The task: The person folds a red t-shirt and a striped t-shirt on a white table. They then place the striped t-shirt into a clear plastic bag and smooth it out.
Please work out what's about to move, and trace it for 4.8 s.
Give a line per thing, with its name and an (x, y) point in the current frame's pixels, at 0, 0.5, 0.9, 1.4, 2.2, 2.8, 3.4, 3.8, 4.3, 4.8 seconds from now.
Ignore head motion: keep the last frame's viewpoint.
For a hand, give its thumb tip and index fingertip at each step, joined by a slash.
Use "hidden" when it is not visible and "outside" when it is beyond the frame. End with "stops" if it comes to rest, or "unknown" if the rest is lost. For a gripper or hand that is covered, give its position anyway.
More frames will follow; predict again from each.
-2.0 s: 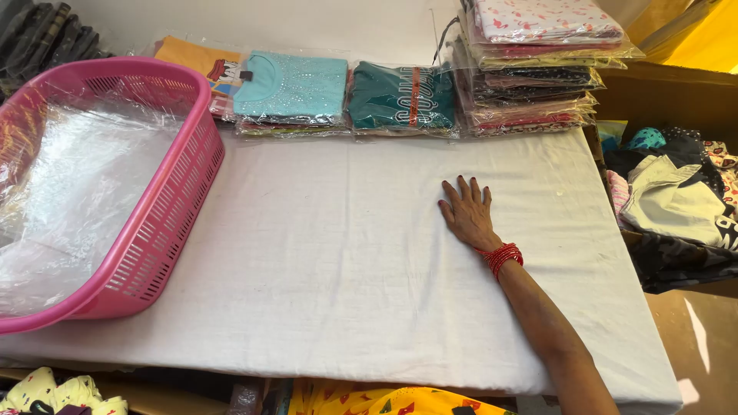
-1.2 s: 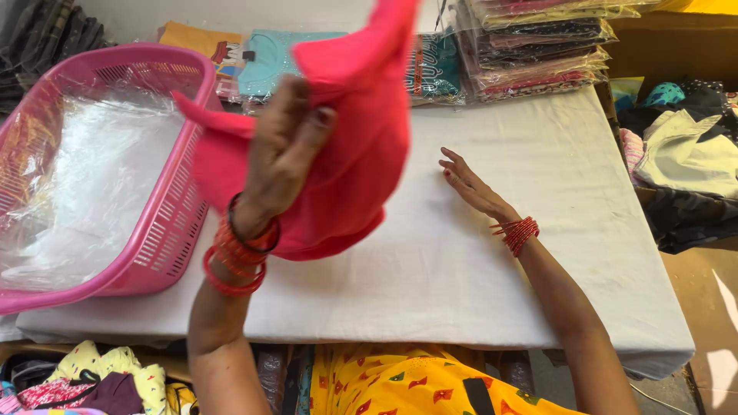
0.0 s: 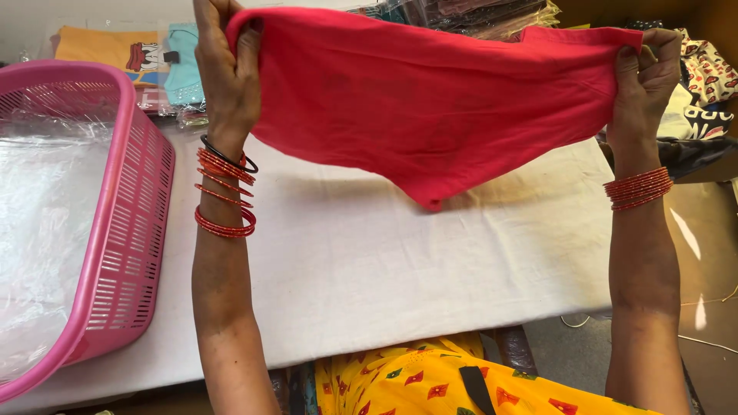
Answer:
red printed t-shirt: (427, 104) (497, 170) (313, 226) (331, 226) (410, 191) (444, 123) (415, 111) (411, 188) (417, 222) (418, 221)
left hand: (251, 22)/(241, 21) (502, 285)/(522, 281) (519, 260)/(515, 231) (428, 216)/(451, 192) (330, 240)/(328, 214) (304, 130)/(295, 128) (301, 194)/(304, 176) (306, 280)/(307, 280) (335, 322)/(330, 310) (325, 161)/(308, 148)
right hand: (623, 53)/(637, 46) outside (225, 233)/(178, 211) (461, 201)/(433, 179) (561, 147)/(541, 142) (573, 45)/(563, 38) (570, 122)/(564, 114) (559, 210)/(549, 202) (574, 250)/(558, 222) (462, 117)/(457, 113)

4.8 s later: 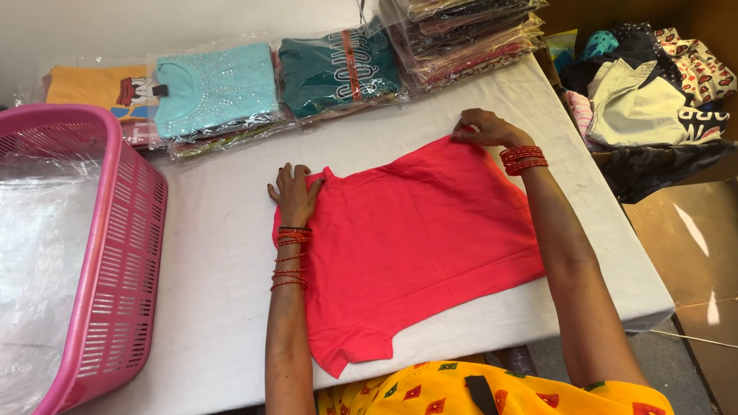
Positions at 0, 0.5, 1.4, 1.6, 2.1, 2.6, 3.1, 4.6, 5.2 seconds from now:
red printed t-shirt: (415, 242) (414, 219) (406, 216) (406, 216) (406, 216) (403, 221) (401, 219) (416, 217) (417, 220)
left hand: (318, 181)/(300, 168) (311, 157)/(302, 163) (346, 225)/(332, 195) (298, 217)/(277, 196) (377, 344)/(370, 287) (337, 321)/(340, 308) (322, 302)/(327, 292) (315, 218)/(303, 200) (312, 185)/(301, 177)
right hand: (455, 131)/(450, 126) (474, 111)/(493, 106) (488, 160)/(503, 132) (517, 156)/(536, 133) (496, 233)/(510, 198) (511, 294)/(509, 259) (547, 258)/(536, 244) (517, 180)/(512, 152) (483, 141)/(482, 128)

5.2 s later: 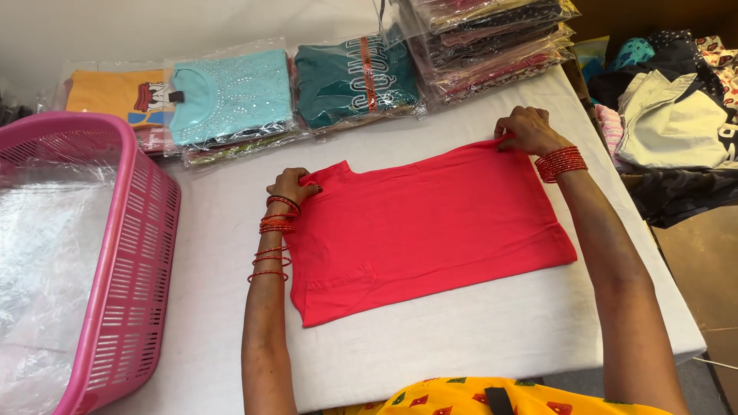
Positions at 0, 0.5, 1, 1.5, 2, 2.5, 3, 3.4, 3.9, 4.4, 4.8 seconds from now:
red printed t-shirt: (427, 231) (422, 240) (421, 245) (417, 244) (417, 244) (417, 244) (424, 243) (415, 245) (406, 266) (360, 256) (355, 263)
left hand: (321, 192)/(311, 183) (304, 237)/(309, 230) (314, 261)/(313, 242) (365, 240)/(362, 212) (318, 222)/(306, 197) (356, 246)/(324, 218) (430, 229)/(404, 198) (423, 223)/(417, 199) (399, 217)/(412, 196) (213, 304)/(224, 265) (224, 295)/(232, 259)
right hand: (499, 150)/(499, 137) (524, 177)/(520, 168) (527, 184)/(526, 179) (428, 209)/(430, 174) (503, 175)/(527, 146) (529, 187)/(560, 163) (520, 180)/(550, 190) (530, 180)/(544, 180) (476, 162)/(474, 164) (321, 225)/(328, 220) (298, 247)/(308, 233)

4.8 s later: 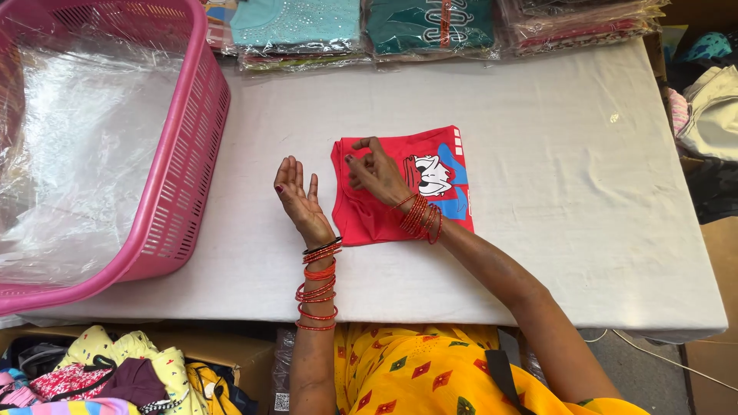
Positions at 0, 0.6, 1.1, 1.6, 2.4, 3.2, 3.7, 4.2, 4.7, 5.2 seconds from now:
red printed t-shirt: (402, 187) (398, 189) (398, 189) (398, 189) (409, 149) (437, 182) (455, 173) (474, 172) (480, 175) (487, 177)
left hand: (279, 188)/(285, 160) (385, 161)/(367, 136) (396, 188)/(379, 154) (384, 203)/(373, 188) (411, 181)/(409, 167) (384, 219)/(365, 220) (410, 213)/(406, 199) (413, 198)/(408, 198) (423, 220)/(406, 214) (427, 220)/(416, 202)
right hand: (349, 162)/(357, 154) (422, 168)/(433, 134) (421, 210)/(425, 167) (461, 179)/(476, 155) (484, 167)/(465, 147) (496, 142)/(510, 138) (498, 120)/(516, 120) (533, 178)/(554, 157) (548, 208)/(553, 192) (563, 225)/(563, 215)

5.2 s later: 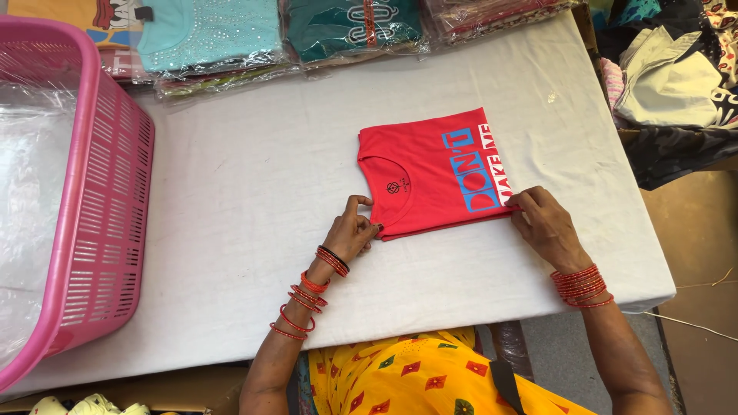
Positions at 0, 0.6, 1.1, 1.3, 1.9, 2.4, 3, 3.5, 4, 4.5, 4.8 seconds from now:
left hand: (381, 225)/(369, 206) (477, 111)/(468, 100) (480, 107)/(479, 98) (483, 112)/(482, 103) (399, 145)/(381, 117) (432, 205)/(412, 164) (369, 141)/(354, 124) (376, 142)/(374, 128) (374, 145)/(369, 140) (372, 139)/(367, 138) (369, 128)/(369, 116)
right hand: (515, 212)/(514, 202) (506, 212)/(505, 199) (511, 207)/(514, 202) (521, 208)/(516, 203) (454, 139)/(468, 102) (448, 170)/(462, 128) (387, 133)/(378, 119) (382, 140)/(377, 129) (382, 130)/(376, 131) (390, 123)/(384, 108) (437, 138)/(436, 105)

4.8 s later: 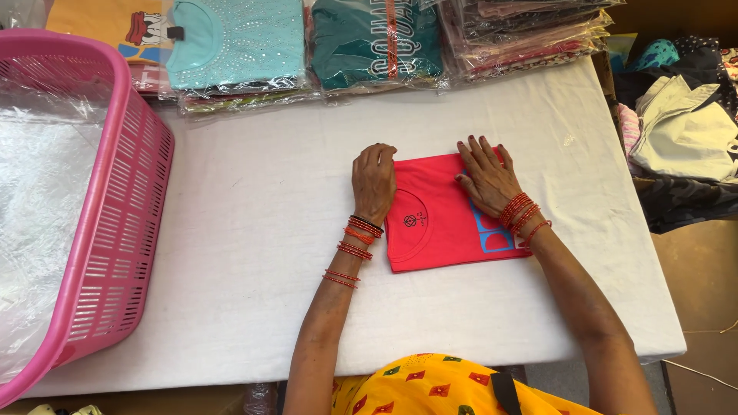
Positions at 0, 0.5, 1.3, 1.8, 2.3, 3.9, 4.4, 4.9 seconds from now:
red printed t-shirt: (453, 211) (453, 211) (452, 216) (461, 218) (488, 195) (551, 121) stops
left hand: (391, 161)/(392, 150) (393, 168)/(392, 148) (413, 216)/(385, 184) (417, 206)/(385, 176) (445, 204)/(438, 162) (417, 243)/(411, 218) outside unknown
right hand: (458, 177)/(460, 145) (488, 168)/(504, 138) (503, 195)/(527, 182) (503, 193)/(525, 167) (535, 167)/(534, 145) (577, 166)/(600, 136) (567, 179)/(588, 150) (577, 175)/(593, 150)

